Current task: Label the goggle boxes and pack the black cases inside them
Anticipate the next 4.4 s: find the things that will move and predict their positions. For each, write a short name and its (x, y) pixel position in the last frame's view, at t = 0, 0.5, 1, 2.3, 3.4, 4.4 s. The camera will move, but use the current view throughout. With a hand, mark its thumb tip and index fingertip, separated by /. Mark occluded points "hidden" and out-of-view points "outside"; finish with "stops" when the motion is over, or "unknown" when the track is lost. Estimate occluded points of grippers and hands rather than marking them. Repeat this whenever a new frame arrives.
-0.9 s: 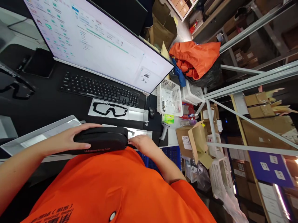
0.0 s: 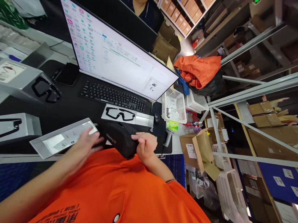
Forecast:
black zip goggle case: (118, 138) (116, 134) (117, 136) (111, 139) (6, 187) (24, 166)
white paper inserts: (71, 135) (71, 135) (71, 135) (71, 135) (58, 141) hidden
left hand: (102, 130)/(98, 124) (116, 141)/(116, 128) (115, 131)/(113, 120) (102, 145)/(107, 130) (3, 181)/outside (19, 154)/(23, 153)
right hand: (136, 138)/(129, 141) (114, 144)/(118, 144) (112, 140)/(115, 142) (140, 124)/(134, 131) (68, 137)/(60, 144) (62, 144)/(64, 149)

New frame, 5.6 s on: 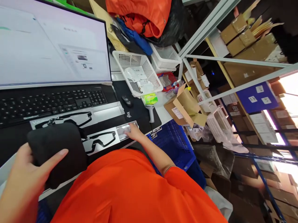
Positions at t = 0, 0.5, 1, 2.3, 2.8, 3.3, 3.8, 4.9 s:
black zip goggle case: hidden (129, 126) (141, 126) (126, 130) (125, 130) (127, 131) (128, 131) hidden
right hand: (125, 132)/(127, 127) (141, 128)/(138, 108) (144, 127)/(147, 114) (133, 129)/(131, 132) (131, 130)/(131, 130) (137, 128)/(132, 122) (137, 127)/(134, 124) unknown

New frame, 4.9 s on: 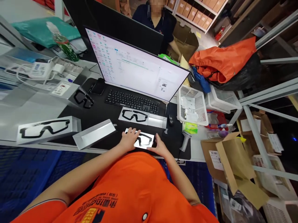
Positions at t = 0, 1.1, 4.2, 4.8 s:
silver goggle box: (141, 140) (190, 212) hidden hidden
silver goggle box: (72, 95) hidden (143, 151) (141, 144)
left hand: (133, 145)/(140, 130) (152, 159)/(143, 160) (131, 151)/(130, 141) unknown

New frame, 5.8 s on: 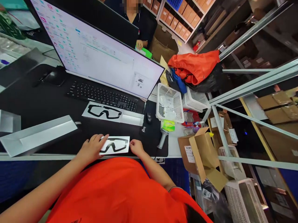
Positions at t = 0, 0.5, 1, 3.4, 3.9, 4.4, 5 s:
black zip goggle case: hidden (140, 143) (139, 143) (72, 141) (68, 143) (69, 142) (75, 142)
silver goggle box: (113, 145) (112, 144) (84, 146) (99, 129) stops
white paper inserts: hidden hidden hidden (131, 140) (144, 120) (130, 120) (131, 119)
left hand: (100, 151)/(107, 135) (97, 149)/(105, 135) (69, 156)/(70, 139) (65, 144)/(69, 140) (66, 145)/(75, 135) (64, 149)/(70, 140) (71, 144)/(76, 136)
right hand: (130, 144)/(128, 145) (153, 143)/(150, 144) (151, 145)/(151, 148) (135, 142)/(134, 144) (150, 121)/(152, 120) (132, 120)/(133, 117) (132, 121)/(133, 115)

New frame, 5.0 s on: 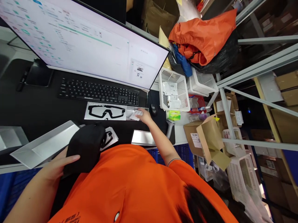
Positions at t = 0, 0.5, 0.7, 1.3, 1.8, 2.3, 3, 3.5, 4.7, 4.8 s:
black zip goggle case: (86, 149) (94, 147) (102, 141) (152, 120) (137, 113) (137, 114) hidden hidden hidden hidden
silver goggle box: (108, 138) (108, 138) (108, 138) (108, 138) (108, 138) (108, 138) (108, 138) (95, 140) stops
silver inner box tray: (143, 138) (143, 138) (143, 138) (143, 138) (143, 138) (143, 138) (143, 138) (143, 137) (137, 133) (135, 132)
left hand: (83, 153)/(85, 141) (91, 150)/(91, 133) (104, 146)/(102, 127) (127, 127)/(122, 106) (106, 118)/(100, 101) (105, 118)/(99, 102) (107, 118)/(96, 101) (99, 122)/(81, 108) (91, 151)/(88, 135) (92, 151)/(89, 135)
right hand: (137, 116)/(137, 110) (141, 114)/(138, 112) (136, 116)/(134, 113) (155, 126)/(163, 113) (141, 114)/(147, 110) (145, 112)/(146, 110) (116, 122)/(130, 106) (142, 123)/(141, 117) (144, 143)/(143, 127) (143, 142)/(141, 126)

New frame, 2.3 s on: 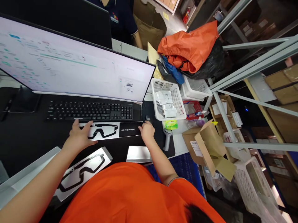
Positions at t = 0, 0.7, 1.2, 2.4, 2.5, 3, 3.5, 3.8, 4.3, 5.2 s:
silver goggle box: (83, 173) (83, 173) (86, 170) (89, 162) (91, 163) (100, 169) (98, 170) (97, 167) (97, 167) (99, 161)
silver inner box tray: (28, 177) (28, 177) (28, 177) (28, 177) (28, 177) (28, 177) (28, 177) (27, 180) (3, 167) hidden
silver inner box tray: (139, 154) (139, 154) (140, 154) (133, 149) (131, 149) (128, 156) hidden hidden hidden hidden
left hand: (97, 139)/(90, 122) (99, 138)/(87, 122) (90, 145)/(69, 132) (81, 179)/(78, 160) (82, 178)/(80, 160) (87, 179)/(92, 162) (90, 180)/(88, 163) outside outside unknown
right hand: (139, 127)/(141, 124) (109, 141)/(123, 122) (137, 139)/(136, 133) (141, 160)/(139, 142) (140, 160)/(137, 142) (137, 163)/(127, 150) (103, 178)/(93, 158) (69, 171)/(41, 162) (33, 175)/(21, 150) (59, 186)/(48, 172)

